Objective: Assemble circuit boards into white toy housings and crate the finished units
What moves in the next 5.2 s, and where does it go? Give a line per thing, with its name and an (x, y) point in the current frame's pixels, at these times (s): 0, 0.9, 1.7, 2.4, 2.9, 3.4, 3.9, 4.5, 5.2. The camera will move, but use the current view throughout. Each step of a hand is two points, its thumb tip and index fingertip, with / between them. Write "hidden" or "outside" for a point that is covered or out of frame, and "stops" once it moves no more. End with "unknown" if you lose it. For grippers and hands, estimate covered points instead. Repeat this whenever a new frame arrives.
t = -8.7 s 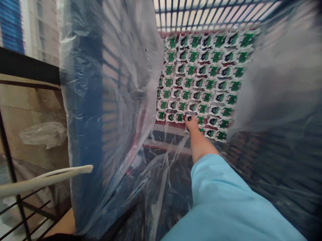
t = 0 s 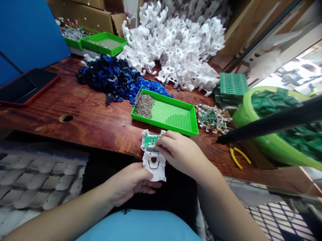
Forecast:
white toy housing shell: (153, 155) (149, 181) (148, 185) (149, 184) (149, 183) (147, 184) (152, 191) (154, 194) (156, 192)
green rectangular circuit board: (151, 142) (151, 165) (152, 167) (152, 167) (153, 165) (151, 165) (155, 173) (157, 177) (159, 173)
left hand: (157, 176)/(163, 171) (149, 176)/(154, 160) (151, 170)/(154, 159) (152, 171)/(155, 160) (152, 169)/(154, 161) (152, 168)/(152, 160) (154, 177)/(154, 163) (155, 180)/(156, 170) (162, 185)/(155, 163)
right hand: (158, 147)/(158, 148) (157, 173)/(156, 171) (157, 179)/(155, 177) (156, 176)/(155, 176) (157, 174)/(156, 175) (155, 176)/(153, 170) (162, 176)/(162, 165) (158, 176)/(162, 171) (164, 173)/(163, 166)

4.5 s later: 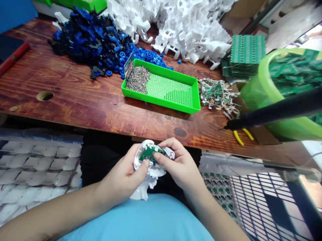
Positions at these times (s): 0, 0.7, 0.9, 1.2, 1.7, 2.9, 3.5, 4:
white toy housing shell: (149, 170) (152, 169) (160, 163) (160, 139) (161, 123) (152, 121) stops
green rectangular circuit board: (152, 155) (155, 150) (162, 142) (158, 121) (156, 108) (154, 110) stops
left hand: (151, 157)/(152, 149) (158, 162)/(151, 141) (164, 153)/(157, 137) (159, 134)/(154, 126) (157, 120)/(136, 102) (113, 75)/(110, 70) (146, 140)/(158, 131) (146, 145)/(156, 135)
right hand: (154, 154)/(159, 149) (160, 150)/(159, 144) (176, 144)/(173, 133) (292, 131)/(298, 127) (303, 140)/outside (174, 133)/(171, 128) (160, 140)/(155, 127) (159, 146)/(152, 137)

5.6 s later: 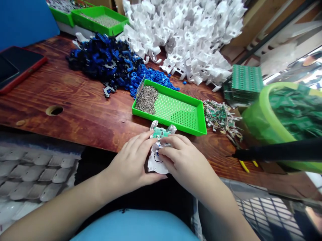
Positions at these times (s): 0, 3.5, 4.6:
white toy housing shell: (159, 147) (165, 150) (165, 150)
small circuit board with wire connector: hidden (248, 201) (180, 216)
left hand: (164, 174)/(158, 139) (171, 216)/(206, 216) (164, 216)/(176, 217)
right hand: (162, 154)/(159, 154) (261, 200)/(252, 192) (191, 217)/(187, 220)

